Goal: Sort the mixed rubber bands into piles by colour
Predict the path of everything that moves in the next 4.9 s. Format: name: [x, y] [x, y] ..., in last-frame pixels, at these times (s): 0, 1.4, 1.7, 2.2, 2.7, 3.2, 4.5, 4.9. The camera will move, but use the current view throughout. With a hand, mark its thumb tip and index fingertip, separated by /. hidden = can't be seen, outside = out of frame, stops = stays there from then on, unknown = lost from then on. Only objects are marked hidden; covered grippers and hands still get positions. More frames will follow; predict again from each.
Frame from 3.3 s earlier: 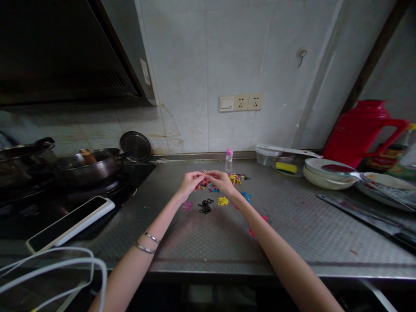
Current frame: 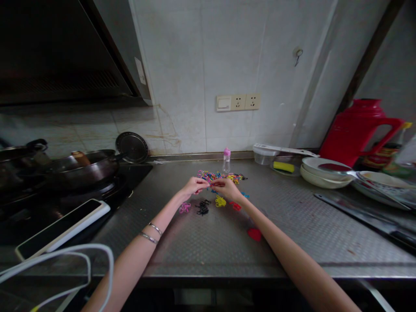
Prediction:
red rubber band: [211, 185] [216, 183] [230, 188] [232, 202] hidden hidden hidden hidden
black rubber band: hidden hidden hidden hidden hidden [196, 188] [203, 195] [202, 202]
left hand: [210, 185]/[210, 185] [212, 184]/[213, 184] [202, 179]/[203, 181] [196, 183]/[195, 184] [196, 189]/[196, 190] [197, 188]/[197, 190] [200, 196]/[200, 197] [201, 202]/[200, 203]
right hand: [213, 188]/[209, 185] [220, 186]/[217, 186] [234, 191]/[232, 190] [236, 200]/[232, 199] [235, 191]/[233, 193] [236, 191]/[233, 193] [241, 182]/[237, 181] [238, 184]/[234, 185]

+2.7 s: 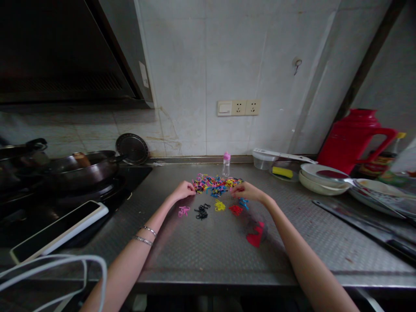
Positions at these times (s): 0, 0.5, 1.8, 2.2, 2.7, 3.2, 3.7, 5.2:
black rubber band: hidden [195, 191] [202, 199] [201, 206] hidden hidden hidden hidden
left hand: [196, 193]/[195, 193] [196, 192]/[196, 193] [199, 200]/[200, 201] [201, 206]/[200, 206] [202, 193]/[201, 195] [201, 189]/[200, 192] [192, 183]/[191, 185] [192, 191]/[191, 191]
right hand: [234, 196]/[232, 197] [235, 195]/[233, 197] [240, 186]/[236, 186] [237, 189]/[233, 190] [231, 191]/[230, 190] [231, 189]/[231, 190] [219, 184]/[217, 186] [243, 182]/[241, 182]

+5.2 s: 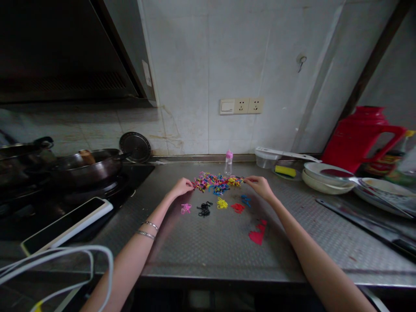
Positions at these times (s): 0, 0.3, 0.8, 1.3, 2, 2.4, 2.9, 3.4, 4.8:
red rubber band: hidden hidden [192, 183] [224, 194] [232, 206] [232, 206] hidden hidden hidden
left hand: [194, 189]/[193, 189] [194, 188]/[193, 189] [191, 183]/[193, 184] [226, 195]/[227, 197] [222, 191]/[221, 194] [200, 180]/[200, 184] [198, 180]/[197, 184] [195, 180]/[194, 184] [195, 189]/[193, 190]
right hand: [245, 180]/[244, 180] [246, 181]/[245, 181] [247, 183]/[245, 183] [246, 183]/[244, 184] [245, 186]/[243, 186] [240, 186]/[240, 186] [242, 184]/[241, 184] [242, 177]/[241, 177] [230, 193]/[228, 194]

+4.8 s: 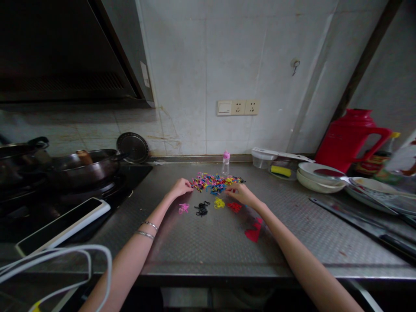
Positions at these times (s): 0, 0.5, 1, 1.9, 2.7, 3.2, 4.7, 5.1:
black rubber band: hidden hidden [193, 183] [202, 199] hidden hidden hidden hidden
blue rubber band: hidden hidden hidden hidden [225, 188] [225, 185] [242, 195] hidden
left hand: [193, 189]/[191, 190] [189, 188]/[190, 190] [192, 183]/[192, 183] [202, 198]/[202, 199] [198, 184]/[197, 186] [199, 185]/[198, 187] [199, 186]/[200, 188] [205, 191]/[206, 193]
right hand: [227, 192]/[225, 193] [228, 192]/[226, 193] [229, 192]/[226, 193] [244, 186]/[241, 184] [226, 190]/[223, 190] [227, 188]/[225, 190] [244, 195]/[243, 196] [242, 189]/[240, 190]

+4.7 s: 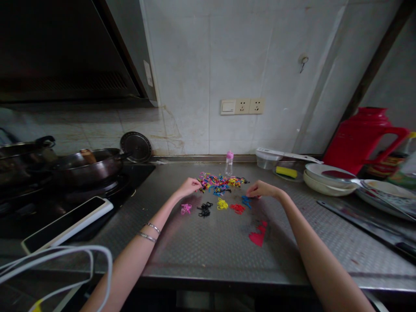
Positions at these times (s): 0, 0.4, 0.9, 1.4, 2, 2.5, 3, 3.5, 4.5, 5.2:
blue rubber band: hidden hidden hidden [219, 185] [249, 199] hidden hidden hidden hidden hidden
black rubber band: hidden hidden hidden hidden hidden hidden hidden [231, 191] [207, 203] hidden
left hand: [202, 186]/[202, 189] [208, 192]/[209, 193] [210, 190]/[209, 194] [218, 187]/[220, 190] [247, 201]/[249, 199] [213, 181]/[215, 179] [198, 180]/[200, 177] [197, 179]/[199, 181] [200, 191]/[201, 191] [201, 191]/[202, 192]
right hand: [248, 196]/[247, 197] [246, 190]/[244, 191] [245, 191]/[244, 193] [246, 191]/[243, 192] [247, 190]/[244, 192] [239, 187]/[237, 188] [232, 192]/[231, 191] [233, 191]/[232, 192] [209, 202]/[208, 200] [234, 183]/[231, 183]

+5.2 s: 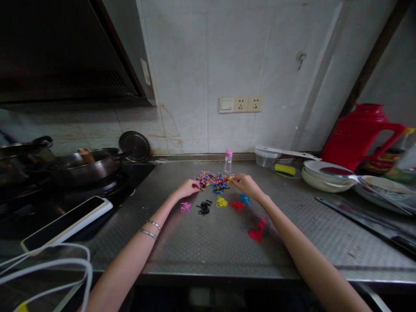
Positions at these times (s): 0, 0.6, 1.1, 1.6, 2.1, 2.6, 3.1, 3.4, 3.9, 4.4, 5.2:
pink rubber band: hidden hidden hidden [198, 186] [189, 197] hidden hidden hidden hidden hidden hidden
pink rubber band: hidden hidden hidden hidden hidden hidden hidden [219, 191] [212, 191] [186, 203] hidden
left hand: [200, 190]/[201, 190] [201, 189]/[202, 190] [200, 189]/[201, 190] [199, 187]/[199, 189] [188, 197]/[187, 198] [188, 194]/[185, 197] [190, 188]/[188, 191] [190, 187]/[188, 190] [189, 184]/[188, 188] [190, 185]/[191, 186] [196, 188]/[196, 188]
right hand: [233, 181]/[230, 181] [234, 182]/[233, 184] [234, 183]/[232, 185] [233, 184]/[233, 186] [230, 187]/[228, 188] [222, 192]/[219, 191] [221, 192]/[218, 193] [222, 192]/[219, 193] [216, 191]/[212, 191] [188, 204]/[184, 203] [221, 181]/[217, 181]

